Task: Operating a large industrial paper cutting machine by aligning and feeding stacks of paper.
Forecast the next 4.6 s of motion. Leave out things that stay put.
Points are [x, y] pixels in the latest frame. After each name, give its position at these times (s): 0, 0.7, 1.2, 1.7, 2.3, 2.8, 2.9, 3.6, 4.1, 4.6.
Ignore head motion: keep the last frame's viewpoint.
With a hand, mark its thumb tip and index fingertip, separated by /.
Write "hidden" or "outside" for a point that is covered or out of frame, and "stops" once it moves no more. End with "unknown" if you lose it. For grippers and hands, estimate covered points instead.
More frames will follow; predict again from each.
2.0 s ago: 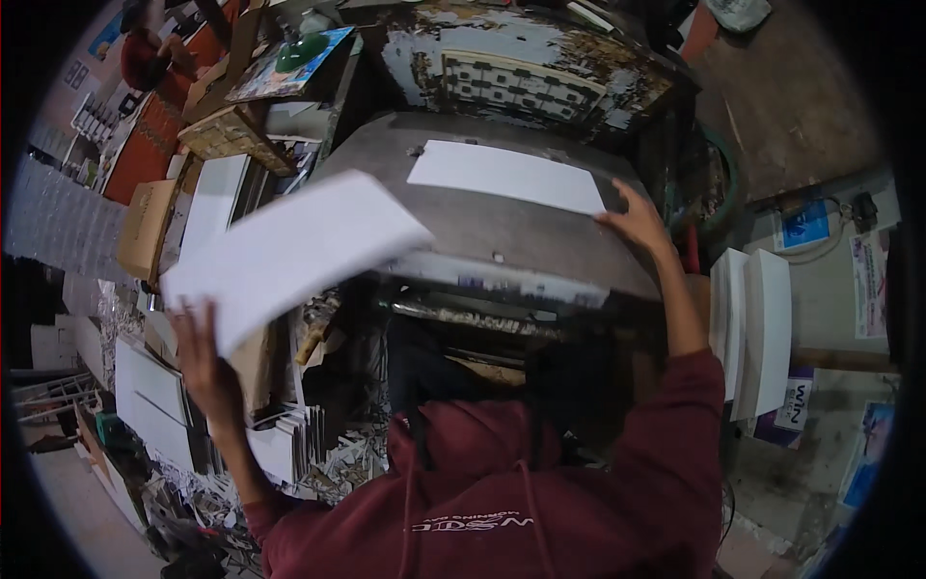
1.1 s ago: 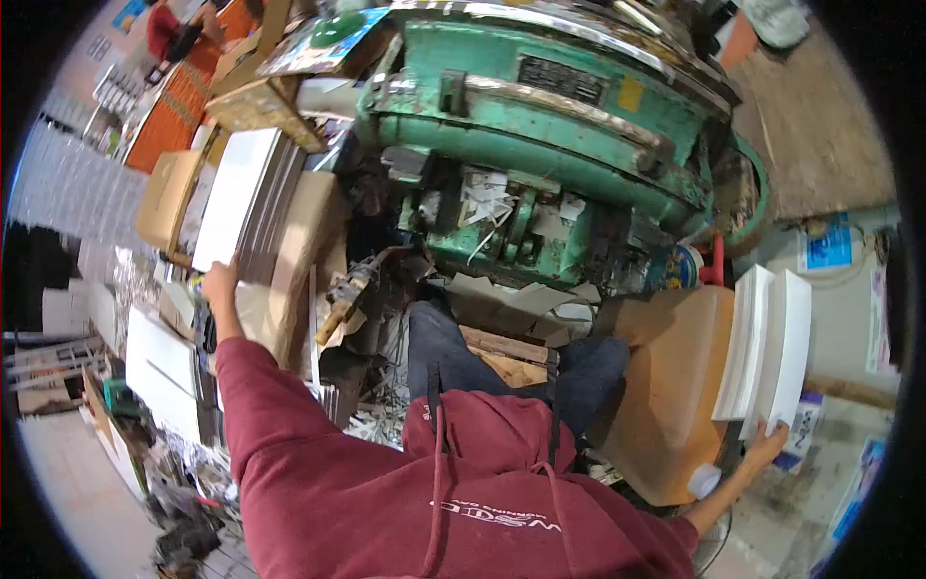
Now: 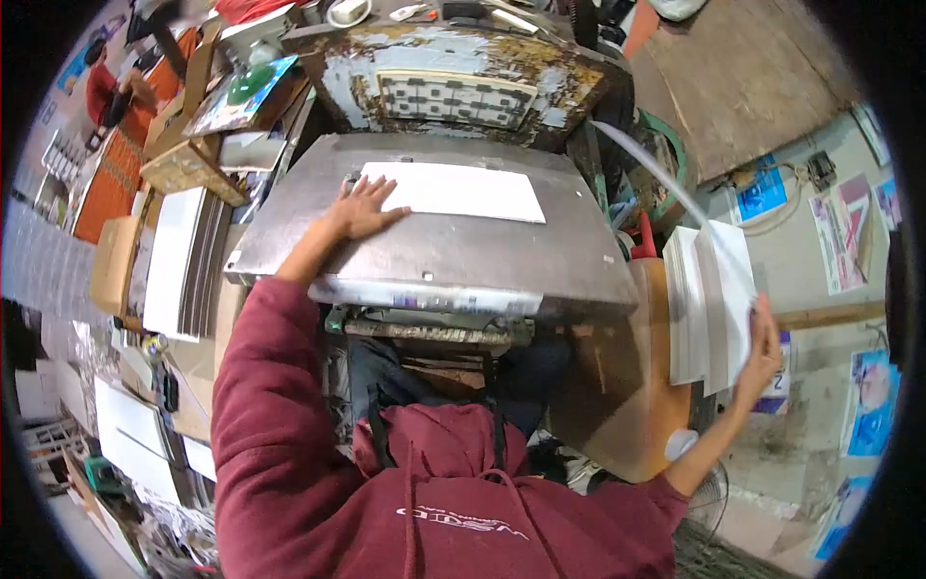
white paper sheet: [451, 190] [151, 258] [170, 264] [176, 248] [176, 248] [176, 248] [176, 248] hidden hidden hidden
white paper sheet: [683, 200] [446, 163] hidden hidden hidden [447, 207] [458, 220] [154, 247] [171, 247] [171, 247]
white paper sheet: [731, 297] [731, 297] [731, 297] [741, 293] [757, 282] [756, 269] [755, 211] [544, 106] [557, 316] [510, 278]
left hand: [400, 211]/[383, 176] [143, 351]/[137, 298] [185, 319]/[156, 316] [195, 274]/[170, 251] [361, 154]/[359, 109] [391, 238]/[382, 200] [404, 269]/[396, 216] [171, 302]/[150, 279] [245, 238]/[210, 222] [362, 263]/[369, 248]
right hand: [757, 315]/[756, 300] [573, 180]/[598, 149] [730, 350]/[753, 353] [727, 378]/[741, 374] [734, 365]/[743, 362] [779, 340]/[778, 334] [790, 325]/[791, 313] [696, 203]/[685, 188] [671, 300]/[667, 298] [687, 254]/[680, 241]

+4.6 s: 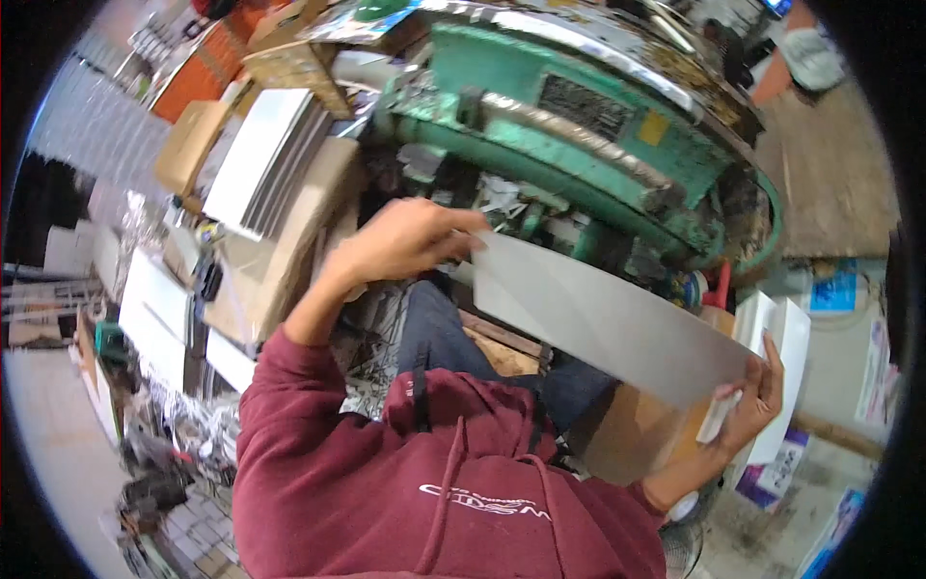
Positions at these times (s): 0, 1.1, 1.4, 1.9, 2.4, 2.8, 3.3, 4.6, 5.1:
white paper sheet: [608, 318] [575, 179] hidden hidden hidden hidden [579, 187] [245, 153] [259, 132]
white paper sheet: [786, 376] [786, 376] [786, 376] [779, 382] [783, 378] [791, 373] [724, 238] hidden hidden
left hand: [471, 244]/[482, 231] [423, 242]/[415, 209] [455, 236]/[452, 205] [486, 235]/[493, 196] [505, 242]/[517, 196] [542, 235]/[564, 186] [512, 227]/[504, 172] [238, 192]/[221, 186] [384, 119]/[385, 84]
right hand: [755, 357]/[754, 342] [666, 263]/[674, 242] [776, 412]/[786, 426] [754, 456]/[735, 466] [744, 429]/[755, 444] [754, 425]/[756, 431] [766, 347]/[771, 327] [738, 418]/[757, 424] [764, 417]/[768, 421]

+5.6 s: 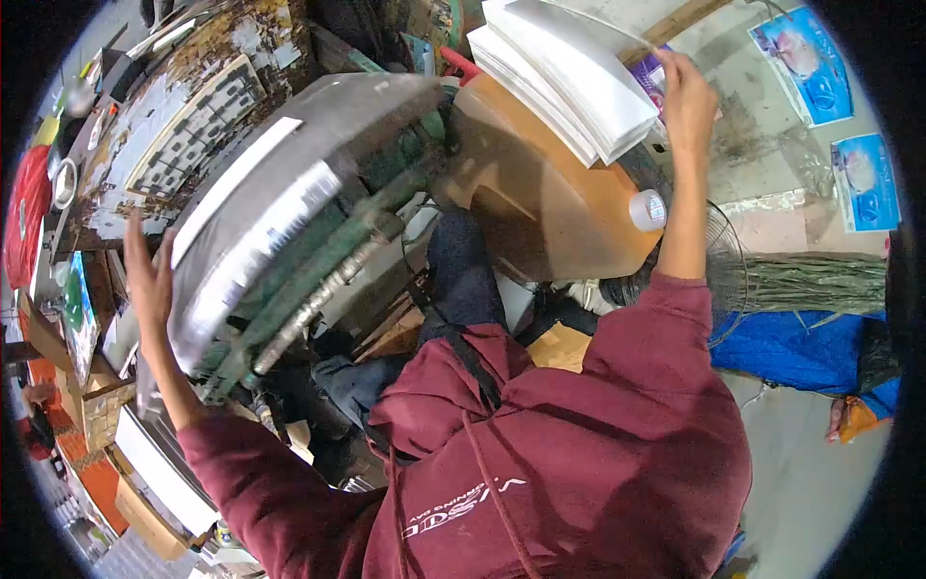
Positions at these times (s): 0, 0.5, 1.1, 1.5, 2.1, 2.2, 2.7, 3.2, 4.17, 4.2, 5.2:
white paper sheet: [231, 181] [311, 306] [156, 491] [163, 478] [156, 474] [156, 474] [156, 474] [156, 474] hidden hidden hidden
white paper sheet: [600, 22] [243, 247] hidden hidden hidden hidden [242, 208] [244, 398] [164, 478] [162, 474] [157, 484]
white paper sheet: [579, 65] [579, 65] [579, 65] [579, 65] [570, 54] [558, 37] [378, 55] [255, 220] hidden hidden [243, 183]
white paper sheet: hidden hidden hidden hidden hidden hidden [531, 33] [531, 33] [577, 62] [578, 62] outside
left hand: [166, 250]/[141, 227] [289, 422]/[266, 378] [213, 525]/[190, 516] [208, 498]/[201, 514] [182, 464]/[160, 489] [159, 423]/[129, 439] [232, 277]/[199, 266] [248, 523]/[212, 495] [210, 504]/[209, 528] [211, 501]/[211, 524] [212, 264]/[187, 242]
right hand: [654, 58]/[649, 52] [362, 169]/[352, 162] [337, 94]/[333, 64] [603, 144]/[633, 133] [610, 120]/[619, 114] [615, 101]/[619, 97] [532, 56]/[521, 46] [345, 168]/[328, 152] [608, 131]/[628, 122] [612, 130]/[629, 122] [576, 34]/[569, 21]

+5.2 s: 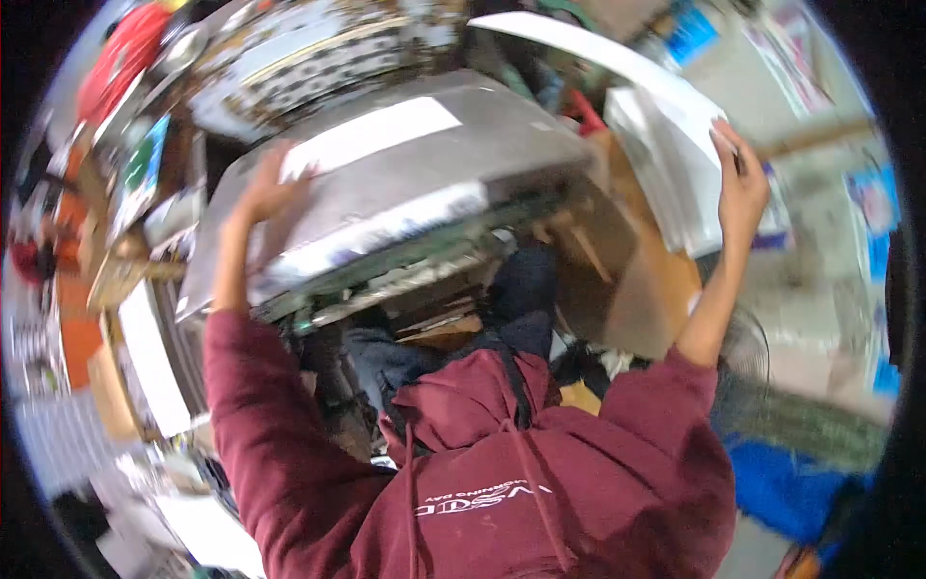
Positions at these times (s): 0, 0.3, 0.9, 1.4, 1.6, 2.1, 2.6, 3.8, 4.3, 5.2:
white paper sheet: [369, 133] [399, 283] [150, 357] [150, 354] [150, 349] [150, 349] [150, 349] hidden hidden hidden
white paper sheet: [615, 55] [383, 184] hidden hidden hidden hidden [360, 139] [149, 348] [147, 356] [147, 356]
white paper sheet: hidden [692, 154] [692, 154] [692, 154] [699, 168] [702, 124] [515, 63] hidden hidden [341, 126]
white paper sheet: hidden hidden hidden hidden hidden hidden [697, 146] [697, 146] [692, 164] [469, 37]
left hand: [308, 190]/[290, 159] [361, 355]/[358, 298] [180, 410]/[164, 399] [179, 387]/[162, 399] [181, 368]/[161, 379] [215, 230]/[186, 209] [329, 189]/[300, 166] [181, 383]/[171, 396] [190, 359]/[168, 353] [318, 169]/[286, 154]
right hand: [712, 139]/[710, 125] [502, 184]/[492, 176] [528, 96]/[528, 71] [694, 230]/[715, 226] [706, 239]/[721, 234] [725, 201]/[727, 195] [662, 127]/[653, 113] [691, 209]/[718, 208] [701, 233]/[714, 231] [611, 90]/[604, 73]

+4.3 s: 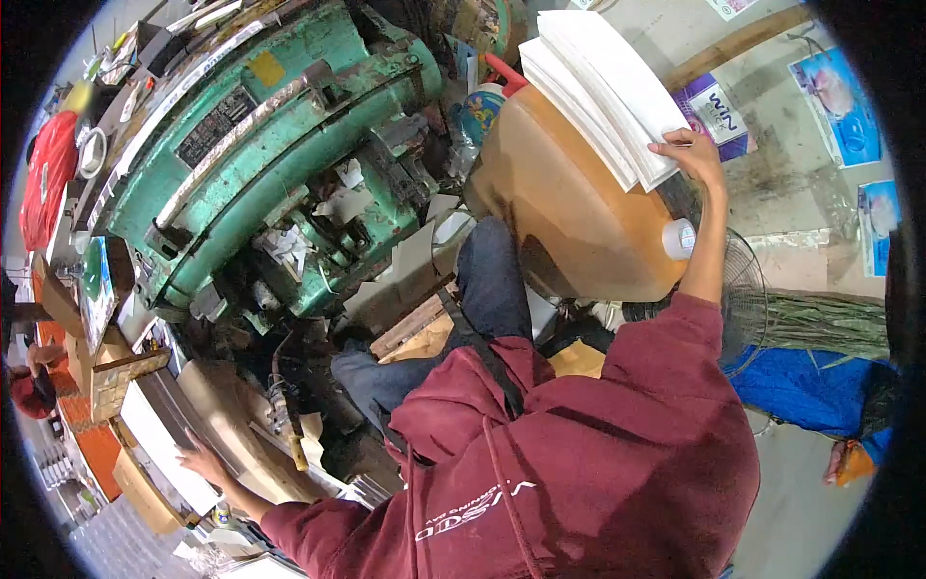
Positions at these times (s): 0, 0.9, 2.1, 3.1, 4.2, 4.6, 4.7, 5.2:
white paper sheet: hidden [246, 168] [163, 439] [99, 383] hidden hidden hidden hidden
white paper sheet: [619, 77] [331, 35] hidden hidden [130, 415] [154, 444] [152, 447] [143, 438]
white paper sheet: hidden [607, 46] [607, 46] outside [237, 159] hidden hidden hidden
left hand: [202, 433]/[181, 433] [246, 215]/[218, 211] [198, 451]/[187, 471] [177, 194]/[140, 168] [184, 512]/[144, 476] [199, 477]/[183, 475] [198, 478]/[182, 474] [174, 394]/[147, 394]
right hand: [656, 148]/[671, 142] [498, 29]/[486, 15] [636, 113]/[659, 97] [671, 55]/[669, 51] [328, 85]/[318, 66] [582, 55]/[604, 42] [627, 94]/[655, 85] [645, 105]/[658, 100]

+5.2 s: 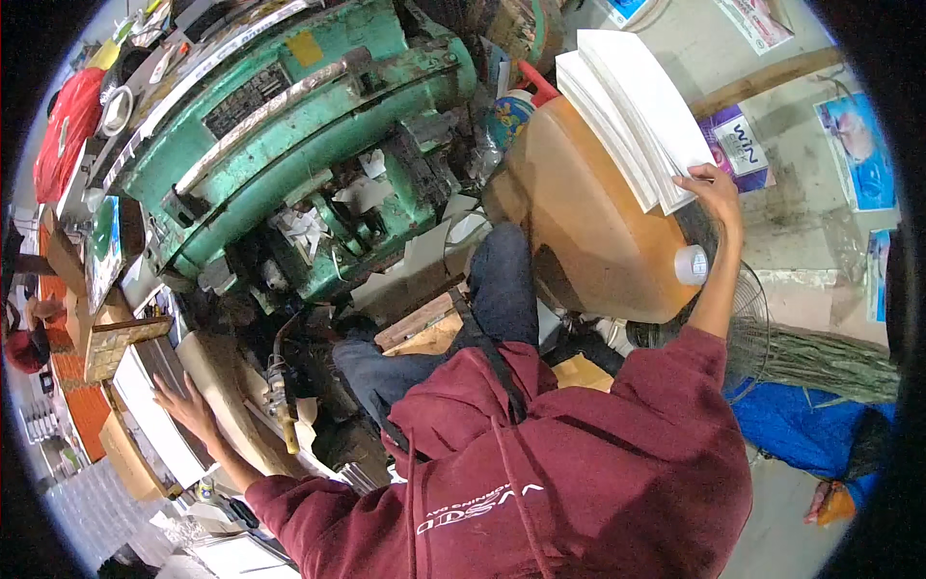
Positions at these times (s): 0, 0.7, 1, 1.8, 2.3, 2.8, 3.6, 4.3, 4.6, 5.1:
white paper sheet: hidden hidden [304, 193] [126, 447] [151, 429] [147, 439] [147, 439] hidden hidden hidden
white paper sheet: [651, 98] [649, 86] [665, 77] hidden hidden hidden [306, 180] [157, 435] [155, 416] [156, 426]
white paper sheet: hidden hidden [653, 112] [658, 79] [645, 86] [665, 63] [331, 208] hidden hidden hidden
white paper sheet: hidden hidden hidden [630, 104] [630, 104] [630, 104] [630, 104] [630, 104] [643, 96] [660, 107]
left hand: [183, 382]/[156, 381] [203, 210]/[165, 177] [285, 252]/[254, 226] [176, 484]/[149, 461] [196, 451]/[179, 452] [183, 428]/[160, 440] [300, 277]/[270, 263] [195, 476]/[209, 483] [190, 457]/[198, 481] [170, 377]/[141, 401]
right hand: [675, 177]/[687, 171] [694, 164]/[698, 162] [738, 142]/[735, 130] [716, 175]/[714, 146] [680, 176]/[686, 162] [729, 167]/[732, 145] [464, 172]/[440, 169] [495, 87]/[495, 50] [671, 170]/[679, 156] [662, 172]/[675, 159]

